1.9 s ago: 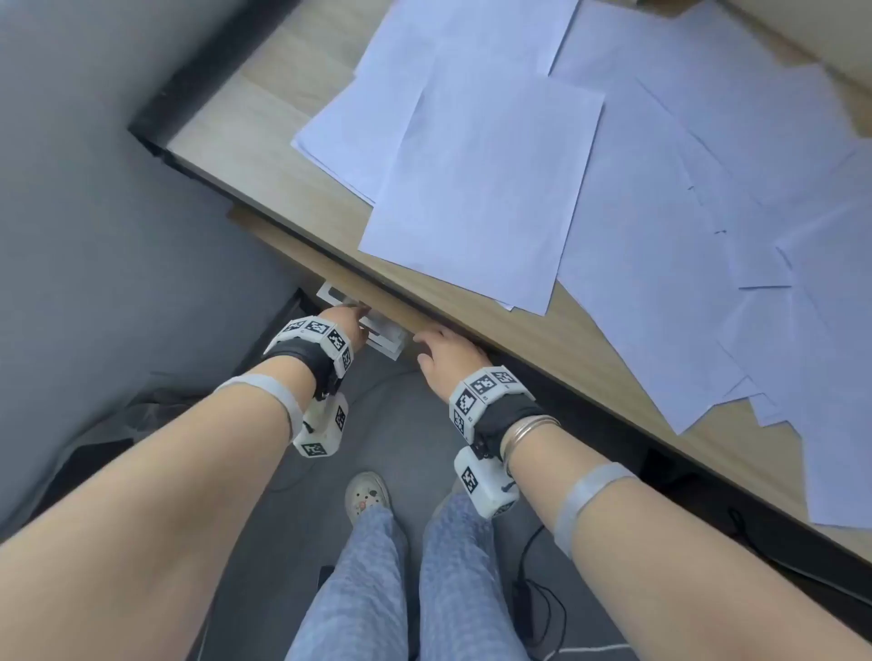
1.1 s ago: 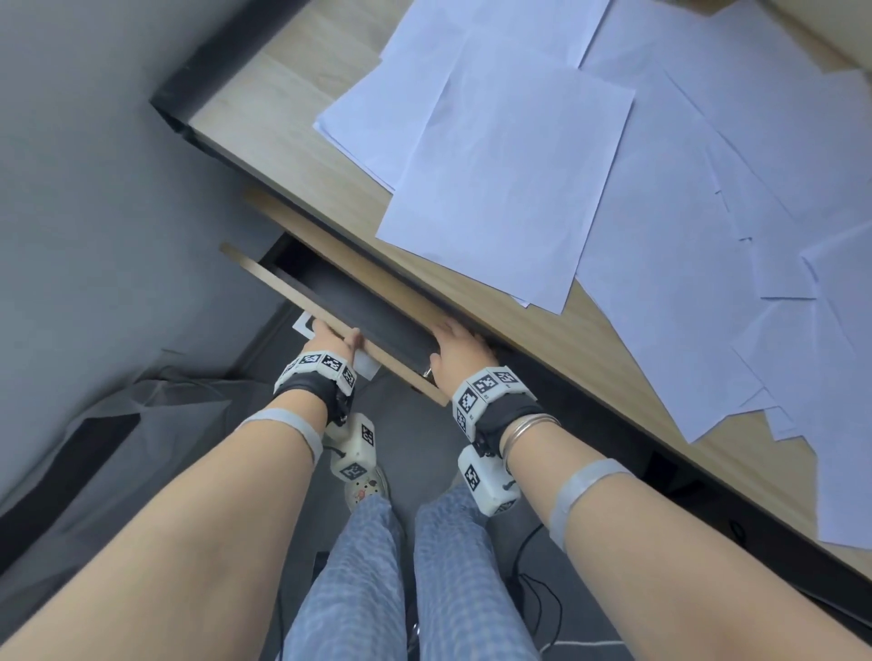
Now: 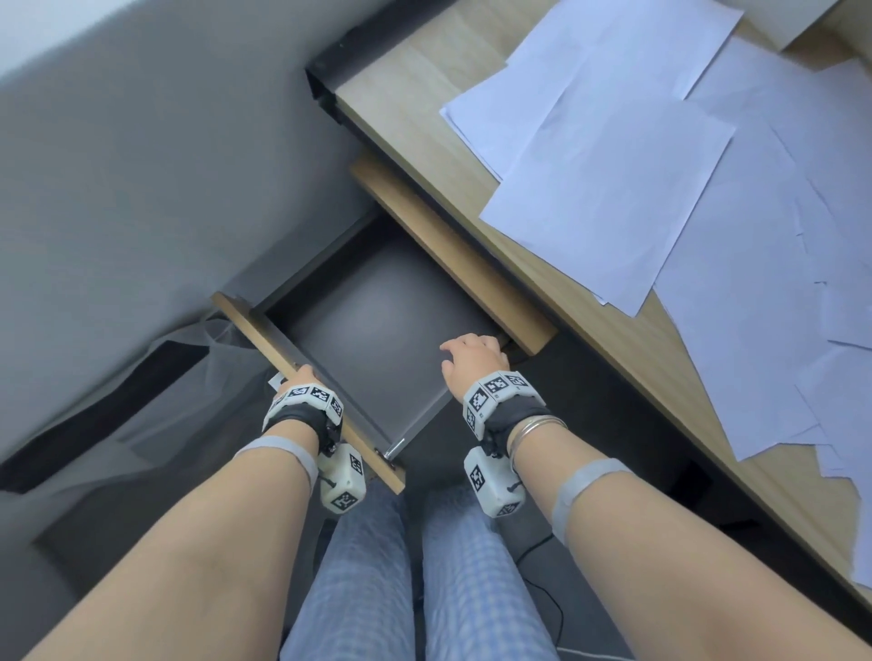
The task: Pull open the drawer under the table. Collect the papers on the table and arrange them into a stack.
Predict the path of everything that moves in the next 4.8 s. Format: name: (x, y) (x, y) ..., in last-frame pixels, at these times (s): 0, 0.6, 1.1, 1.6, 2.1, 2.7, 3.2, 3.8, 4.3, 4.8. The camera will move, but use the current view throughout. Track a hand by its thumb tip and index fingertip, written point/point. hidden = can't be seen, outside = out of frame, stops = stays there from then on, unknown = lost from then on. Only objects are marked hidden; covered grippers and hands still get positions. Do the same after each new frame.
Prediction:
wood-fronted gray drawer: (365, 334) (360, 352) (399, 390) (399, 390) (399, 390) (399, 390) hidden hidden hidden hidden
stack of white paper: (610, 184) (610, 184) (610, 184) (610, 184) (610, 184) (640, 200) (745, 233) (796, 282) (785, 296) (791, 308)
left hand: (331, 405)/(316, 391) (300, 422)/(285, 403) (305, 417)/(306, 393) (442, 240)/(434, 233) (555, 153)/(557, 142) (595, 147)/(579, 111) (717, 182)/(707, 163) (792, 218)/(780, 201) (788, 228)/(773, 207) (792, 238)/(779, 226)
right hand: (451, 356)/(442, 343) (432, 363)/(425, 355) (431, 340)/(421, 343) (550, 247)/(527, 262) (686, 210)/(669, 199) (726, 187)/(752, 163) (862, 227)/(847, 229) outside outside outside

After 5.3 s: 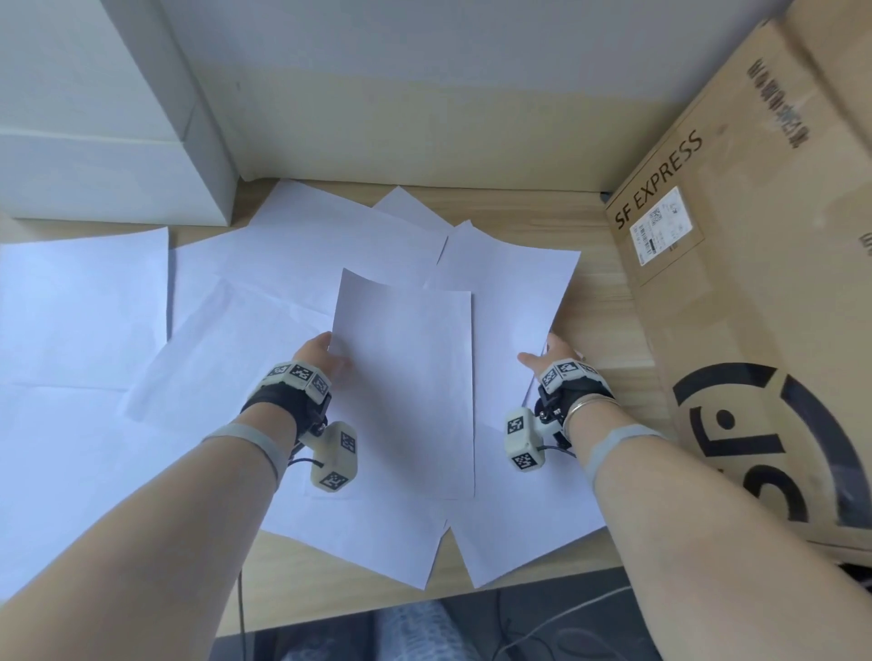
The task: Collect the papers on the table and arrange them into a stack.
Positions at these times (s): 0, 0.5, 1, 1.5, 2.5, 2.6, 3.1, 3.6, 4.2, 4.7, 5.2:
stack of white paper: (403, 386) (417, 380) (442, 380) (505, 359) (472, 284) (455, 280) (410, 201) (418, 171) (407, 178) (417, 171) (429, 180)
white paper sheets: (504, 327) (493, 300) (506, 269) (545, 236) hidden hidden hidden hidden hidden hidden hidden
left hand: (345, 362)/(341, 347) (352, 352)/(354, 346) (375, 354)/(368, 327) (374, 352)/(367, 334) (412, 283)/(393, 293) (406, 301)/(381, 290) (363, 268)/(340, 236) (340, 232)/(333, 225) (343, 228)/(330, 222) (363, 250)/(355, 226) (355, 240)/(321, 183)
right hand: (519, 355)/(539, 346) (485, 345)/(505, 340) (511, 354)/(523, 330) (586, 346)/(576, 329) (547, 292)/(546, 277) (531, 282)/(530, 268) (491, 216)/(482, 200) (493, 209)/(497, 182) (475, 196)/(469, 180) (489, 185)/(513, 179) (488, 192)/(509, 196)

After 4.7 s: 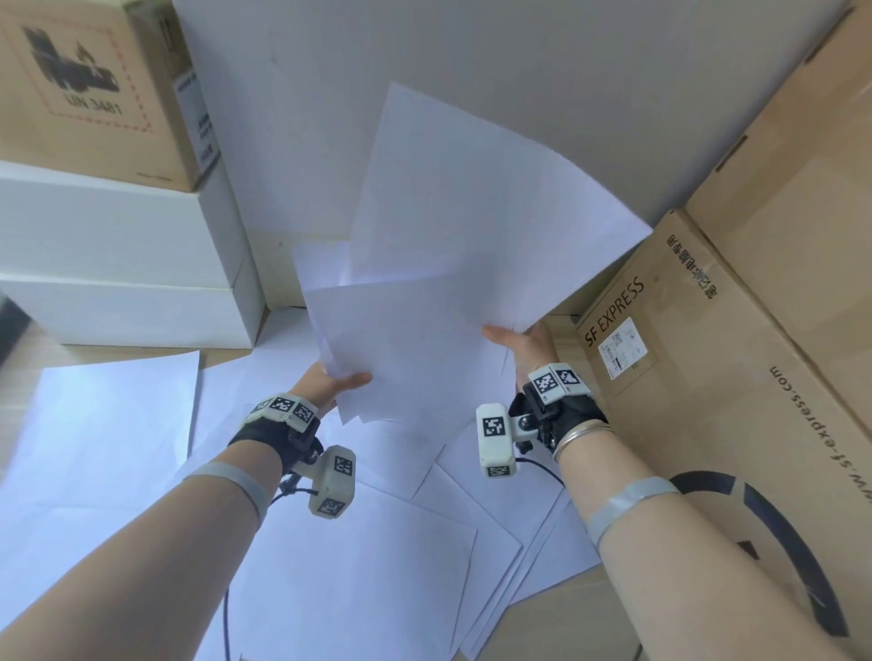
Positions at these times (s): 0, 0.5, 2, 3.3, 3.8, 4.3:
stack of white paper: (422, 313) (432, 320) (409, 322) (402, 357) (405, 339) (400, 366)
left hand: (378, 379)/(371, 356) (377, 375)/(344, 322) (354, 337)/(340, 323) (361, 357)/(350, 328) (357, 366)/(353, 359) (355, 394)/(352, 378)
right hand: (482, 331)/(501, 329) (482, 335)/(497, 337) (462, 321)/(469, 304) (446, 365)/(457, 350) (455, 332)/(462, 320) (436, 395)/(443, 382)

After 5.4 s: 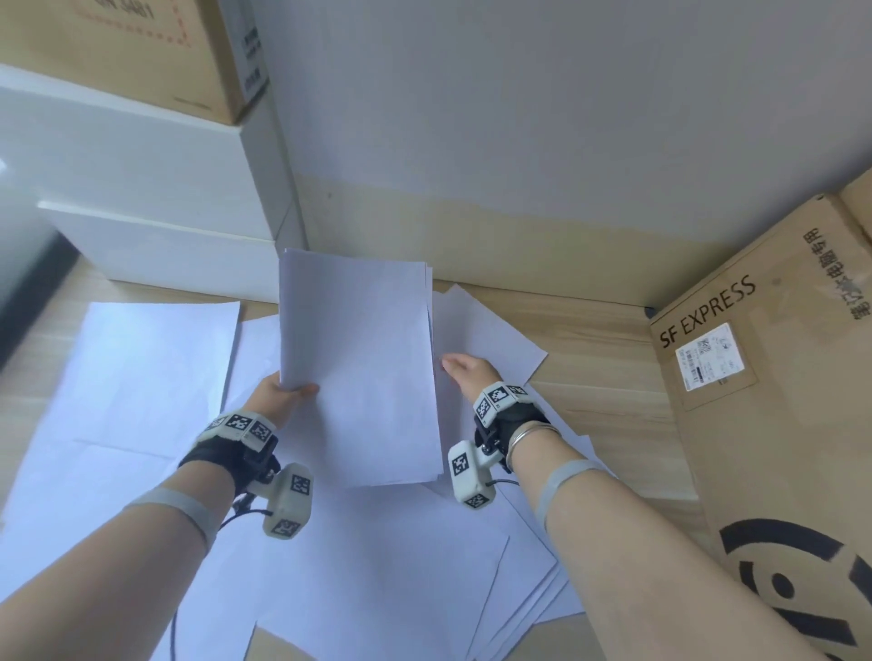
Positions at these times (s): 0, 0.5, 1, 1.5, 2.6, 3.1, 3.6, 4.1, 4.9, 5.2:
stack of white paper: (361, 368) (331, 381) (355, 387) (341, 383) (349, 389) (344, 392) (344, 413) (338, 431) (328, 448) (339, 444)
white paper sheets: (484, 343) (484, 343) (476, 369) (453, 385) (464, 400) (459, 397) (472, 371) (498, 351) (400, 407) hidden
left hand: (315, 387)/(307, 384) (289, 406)/(284, 401) (313, 406)/(307, 403) (301, 406)/(299, 403) (309, 412)/(307, 407) (305, 415)/(303, 409) (302, 436)/(293, 434) (294, 459)/(285, 454) (303, 437)/(290, 445) (314, 461)/(300, 457)
right hand: (442, 361)/(436, 362) (438, 369)/(428, 364) (478, 368)/(473, 375) (437, 344)/(449, 301) (455, 374)/(440, 334) (456, 360)/(459, 344) (516, 351)/(512, 343) (550, 372)/(551, 369) (450, 426)/(458, 408) (402, 460)/(412, 427)

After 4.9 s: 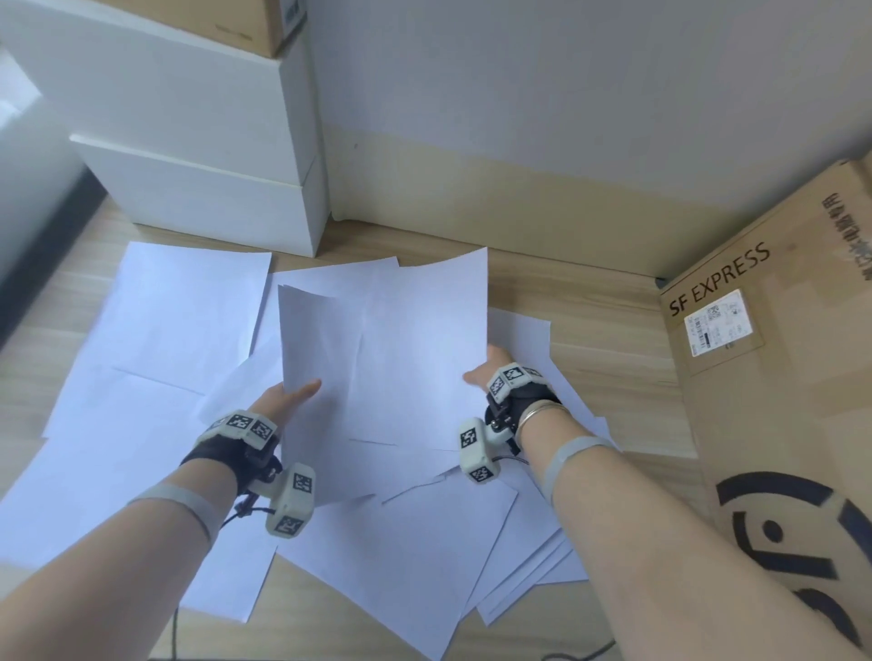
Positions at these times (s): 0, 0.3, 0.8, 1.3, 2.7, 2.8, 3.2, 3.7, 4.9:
stack of white paper: (347, 393) (358, 389) (325, 387) (314, 405) (356, 398) (358, 398) (365, 404) (366, 407) (361, 418)
white paper sheets: (409, 545) (409, 545) (409, 545) (415, 520) (480, 437) (485, 427) (506, 419) (552, 395) (467, 387)
left hand: (325, 379)/(310, 390) (336, 402)/(319, 401) (272, 414)/(265, 405) (263, 432)/(257, 423) (307, 423)/(300, 415) (310, 423)/(302, 415) (316, 423)/(307, 413) (310, 420)/(300, 413) (308, 415)/(306, 417)
right hand: (466, 376)/(473, 361) (419, 406)/(427, 377) (418, 422)/(418, 404) (406, 463)/(405, 412) (519, 398)/(520, 388) (531, 398)/(531, 395) (571, 398)/(569, 402) (629, 382)/(622, 380) (531, 387)/(532, 375)

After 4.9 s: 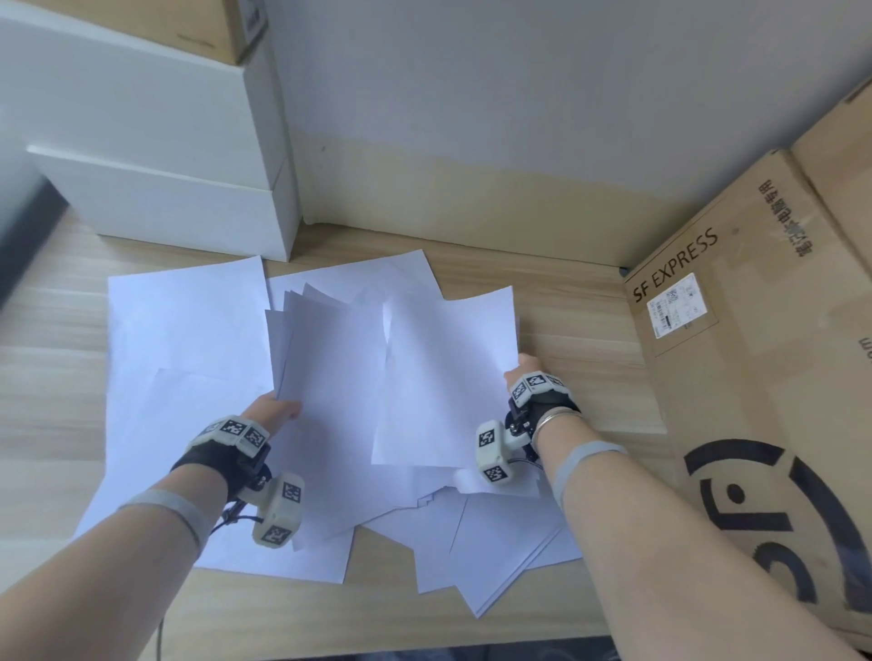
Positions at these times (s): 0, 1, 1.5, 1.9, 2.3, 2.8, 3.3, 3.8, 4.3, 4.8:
stack of white paper: (343, 416) (344, 417) (344, 415) (347, 417) (345, 398) (303, 390) (302, 390) (301, 386) (307, 385) (322, 389)
white paper sheets: (447, 382) (469, 371) (453, 318) (396, 382) hidden hidden hidden hidden hidden hidden
white paper sheets: (375, 278) (375, 278) (375, 278) (375, 278) (375, 278) (375, 278) (390, 309) (393, 310) (416, 320) (448, 351)
left hand: (290, 416)/(288, 419) (291, 413)/(290, 414) (289, 413)/(289, 415) (300, 396)/(283, 405) (297, 409)/(288, 407) (250, 404)/(243, 401) (252, 404)/(247, 404) (255, 404)/(250, 402) (260, 404)/(252, 400) (274, 403)/(265, 401)
right hand: (507, 375)/(508, 364) (528, 356)/(524, 347) (511, 345)/(505, 340) (467, 366)/(453, 354) (407, 369)/(405, 367) (431, 329)/(445, 301) (420, 318)/(448, 305) (422, 325)/(453, 308) (502, 319)/(491, 327) (529, 387)/(529, 383)

